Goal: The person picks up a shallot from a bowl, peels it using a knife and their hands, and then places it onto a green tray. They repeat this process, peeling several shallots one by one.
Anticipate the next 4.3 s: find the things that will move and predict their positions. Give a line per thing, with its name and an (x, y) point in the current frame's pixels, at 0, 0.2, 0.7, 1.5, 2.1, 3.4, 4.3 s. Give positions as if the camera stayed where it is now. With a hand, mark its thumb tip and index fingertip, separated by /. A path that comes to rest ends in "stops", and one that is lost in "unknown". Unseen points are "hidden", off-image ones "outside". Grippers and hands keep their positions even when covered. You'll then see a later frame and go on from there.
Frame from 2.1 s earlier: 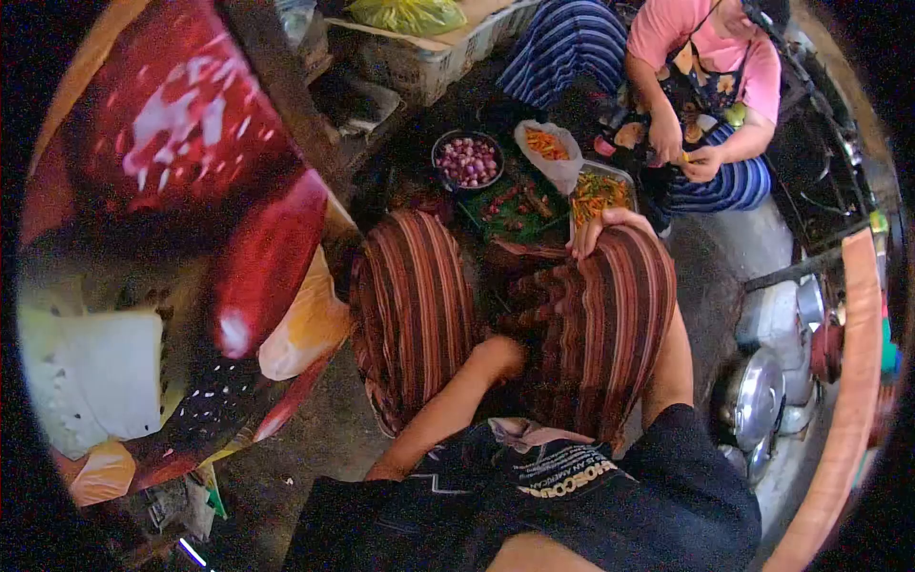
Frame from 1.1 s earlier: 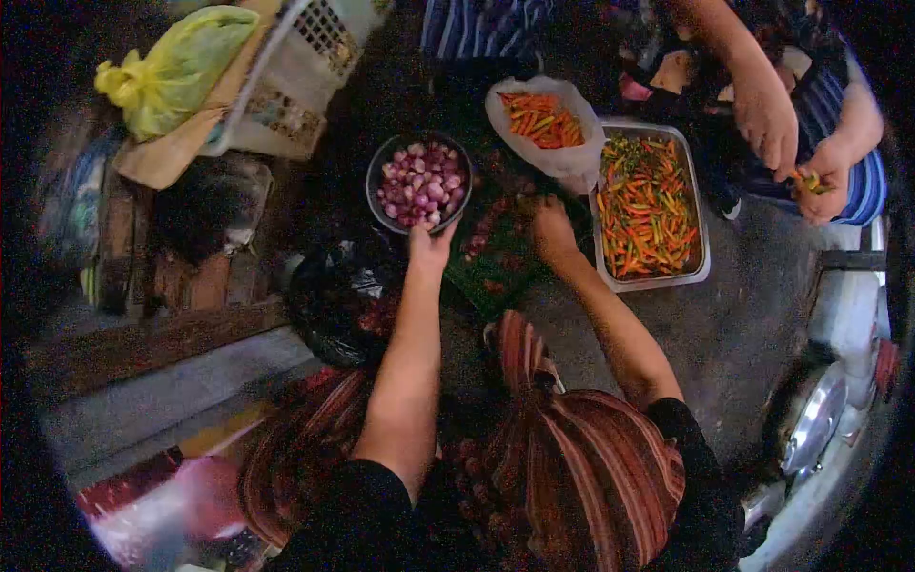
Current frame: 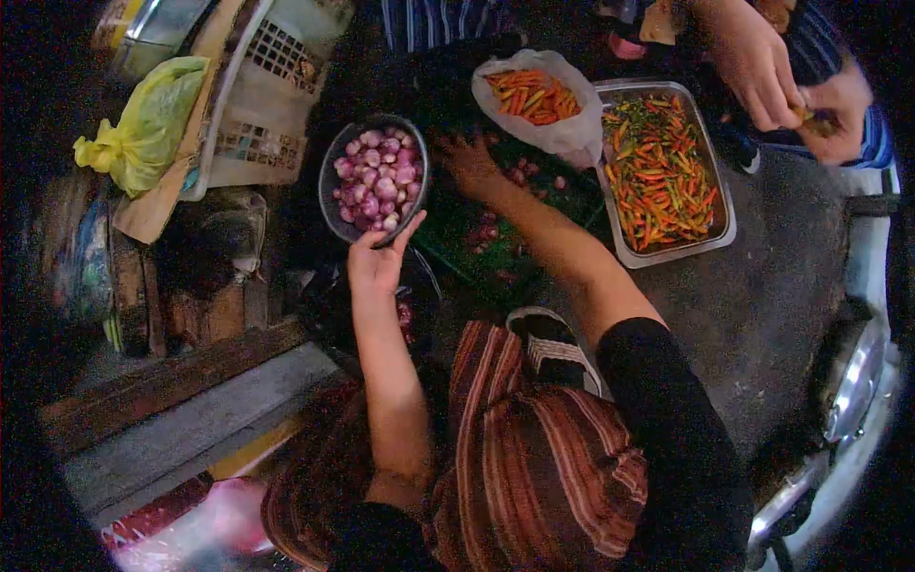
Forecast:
metal bowl of peeled shallots: (373, 179) (391, 177) (417, 171) (421, 180) stops
kitchen knife: (622, 320) (619, 325) (613, 338) (615, 304) (609, 322) (374, 251) (346, 313)
small purple shallot: hidden hidden hidden hidden (520, 222) (331, 322) (378, 311)
pile of unpeeled shallots: (497, 200) (500, 210) (515, 240) (521, 258) stops
left hand: (380, 234)/(384, 206) (399, 225)/(398, 198) (425, 208)/(428, 196) (494, 239)/(487, 221) (521, 226)/(510, 202) (334, 321)/(331, 316) (379, 327)/(365, 315)
right hand: (448, 170)/(431, 148) (475, 175)/(465, 152) (512, 271)/(505, 256) (626, 347)/(637, 335) (620, 360)/(631, 335) (405, 264)/(388, 242) (397, 328)/(391, 300)

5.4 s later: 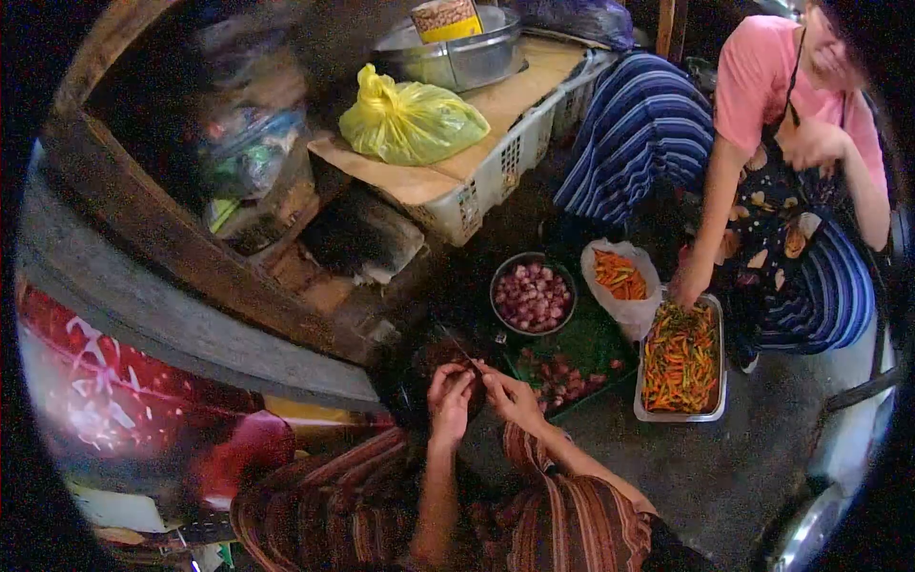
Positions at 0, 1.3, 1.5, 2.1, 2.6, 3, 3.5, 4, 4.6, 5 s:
kitchen knife: (462, 350) (457, 339) (461, 339) (466, 343) (445, 349) (447, 354) (445, 358) (449, 350) (464, 346) (470, 337)
small purple shallot: (465, 370) (445, 371) (442, 368) (448, 366) (458, 362) (456, 366) (449, 374) (454, 375) (458, 369) (449, 363)
left hand: (467, 376)/(460, 369) (432, 370)/(435, 364) (435, 369)/(434, 362) (445, 364)/(451, 354) (452, 369)/(452, 356) (451, 374)/(450, 362) (452, 379)/(452, 366) (462, 374)/(460, 362) (463, 377)/(455, 359) (453, 372)/(448, 356)
right hand: (490, 378)/(483, 363) (480, 372)/(478, 356) (483, 370)/(484, 352) (487, 377)/(484, 357) (479, 382)/(475, 360) (477, 384)/(472, 362) (473, 388)/(470, 370) (480, 380)/(476, 369) (486, 366)/(479, 383) (488, 363)/(484, 372)

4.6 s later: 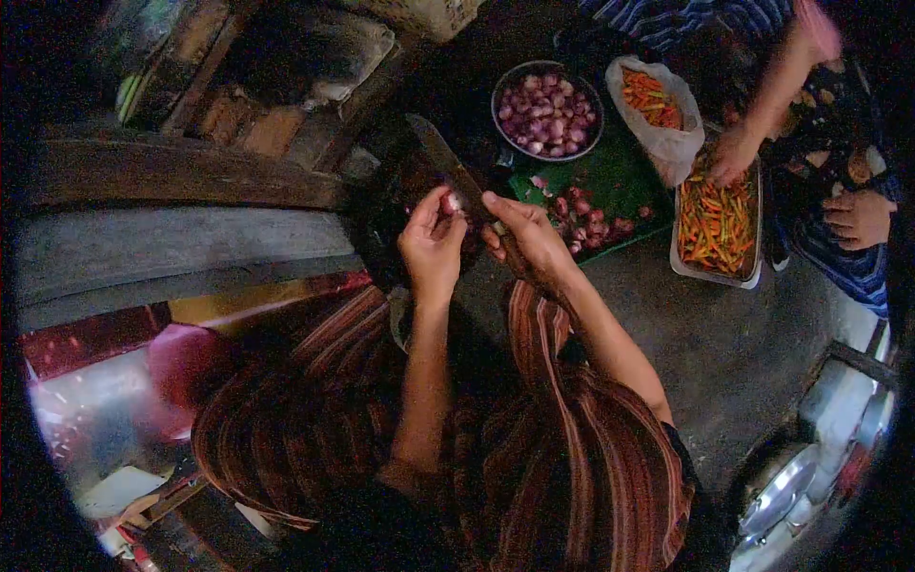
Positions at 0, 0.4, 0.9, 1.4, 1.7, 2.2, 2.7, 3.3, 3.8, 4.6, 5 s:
kitchen knife: (457, 172) (464, 160) (448, 159) (413, 183) (417, 189) (426, 184) (444, 174) (441, 177) (417, 199) (417, 203) (438, 183)
small purple shallot: (452, 203) (439, 198) (432, 197) (432, 197) (433, 200) (439, 206) (443, 207) (441, 208) (431, 215) (437, 210) (444, 212)
left hand: (460, 213)/(446, 191) (445, 208)/(437, 188) (427, 205)/(423, 190) (425, 207)/(425, 192) (424, 208)/(424, 195) (429, 210)/(430, 197) (433, 210)/(439, 199) (435, 213)/(440, 197) (433, 214)/(435, 203) (431, 215)/(432, 206) (435, 215)/(438, 201)
right hand: (490, 197)/(482, 222) (492, 193)/(486, 206) (472, 194)/(482, 178) (461, 212)/(450, 188) (460, 216)/(446, 193) (470, 211)/(458, 203) (480, 207)/(462, 206) (479, 207)/(470, 190) (469, 223)/(453, 200) (466, 229)/(453, 202) (478, 211)/(465, 199)

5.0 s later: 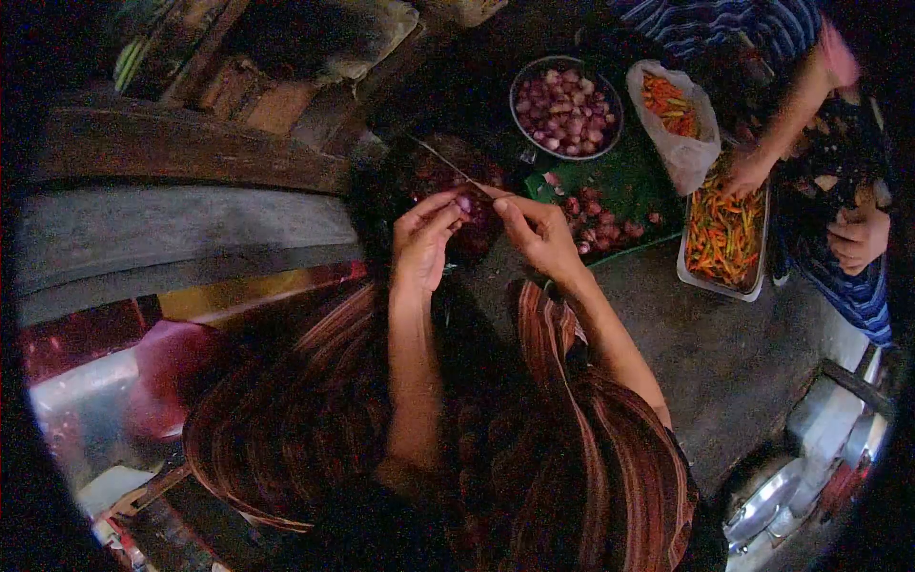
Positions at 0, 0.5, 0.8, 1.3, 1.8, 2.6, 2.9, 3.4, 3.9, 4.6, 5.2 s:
kitchen knife: (459, 173) (441, 189) (436, 186) (470, 165) (434, 187) (470, 159) (460, 165) (427, 184) (438, 172) (428, 191) (447, 173)
small purple shallot: (462, 204) (455, 195) (451, 199) (457, 202) (445, 196) (458, 200) (453, 199) (446, 194) (454, 200) stops
left hand: (453, 207)/(456, 192) (442, 205)/(447, 188) (440, 207)/(441, 190) (449, 208)/(447, 189) (447, 207)/(437, 188) (454, 206)/(452, 190) (448, 203)/(447, 189) (442, 203)/(434, 188) (447, 203)/(442, 193) (442, 205)/(437, 189) (448, 204)/(445, 194)
right hand: (501, 206)/(486, 192) (492, 216)/(481, 186) (488, 215)/(473, 196) (497, 208)/(502, 186) (483, 218)/(475, 187) (504, 191)/(495, 185) (492, 203)/(497, 185) (475, 217)/(469, 186) (486, 207)/(476, 187) (480, 220)/(471, 191) (494, 205)/(486, 186)

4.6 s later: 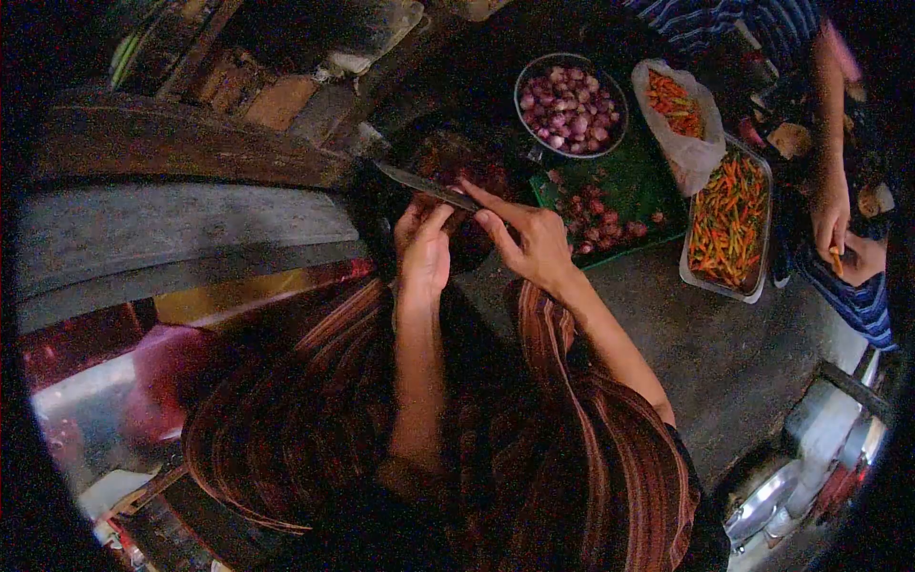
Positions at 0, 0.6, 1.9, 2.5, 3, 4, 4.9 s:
kitchen knife: (433, 189) (453, 171) (465, 164) (430, 197) (438, 175) (432, 201) (466, 164)
right hand: (486, 220)/(476, 190) (500, 204)/(492, 184) (499, 204)/(504, 179) (482, 222)/(469, 188) (498, 206)/(484, 182) (484, 225)/(471, 197) (498, 207)/(504, 185)

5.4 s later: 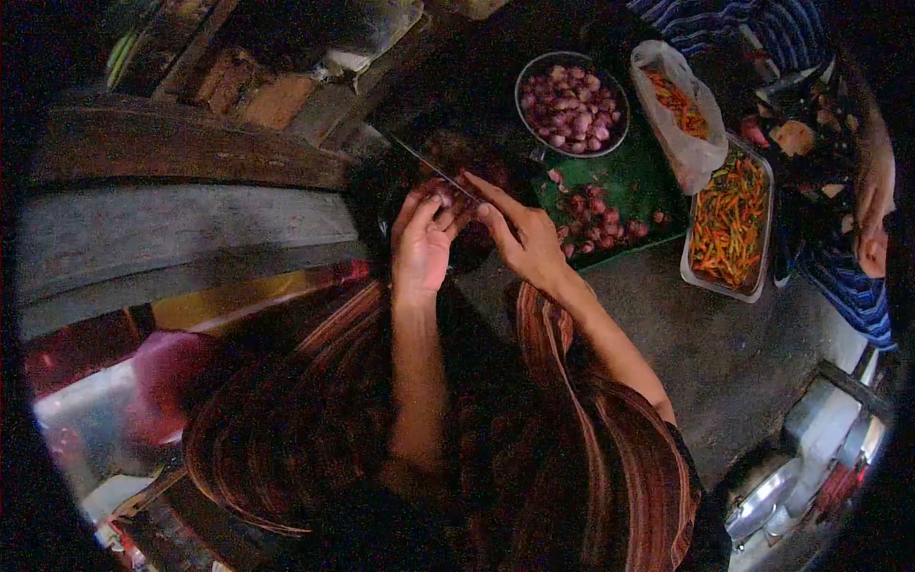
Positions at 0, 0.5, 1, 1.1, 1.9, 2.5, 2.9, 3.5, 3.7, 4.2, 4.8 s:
kitchen knife: (443, 176) (464, 165) (431, 187) (431, 185) (468, 158) (489, 167) (630, 178) (647, 198) (644, 198) (583, 206) (460, 204)
small purple shallot: (442, 196) (445, 194) (447, 191) (448, 190) (455, 194) (442, 150) (567, 85) hidden hidden hidden hidden
small purple shallot: hidden hidden hidden hidden hidden hidden hidden (593, 192) (591, 190) (572, 224) (489, 223)
left hand: (432, 199)/(436, 186) (431, 200)/(435, 187) (439, 205)/(433, 190) (438, 204)/(433, 190) (443, 203)/(445, 187) (432, 162)/(432, 146) (564, 83)/(556, 73) (602, 206)/(601, 191) (602, 211)/(603, 192) (555, 223)/(561, 207) (480, 228)/(484, 215)
right hand: (483, 212)/(478, 180) (498, 207)/(497, 176) (478, 217)/(468, 182) (478, 219)/(467, 186) (504, 194)/(494, 181) (526, 212)/(531, 192) (635, 219)/(637, 208) (646, 245)/(652, 229) (646, 244)/(652, 228) (611, 247)/(597, 218) (530, 260)/(515, 218)

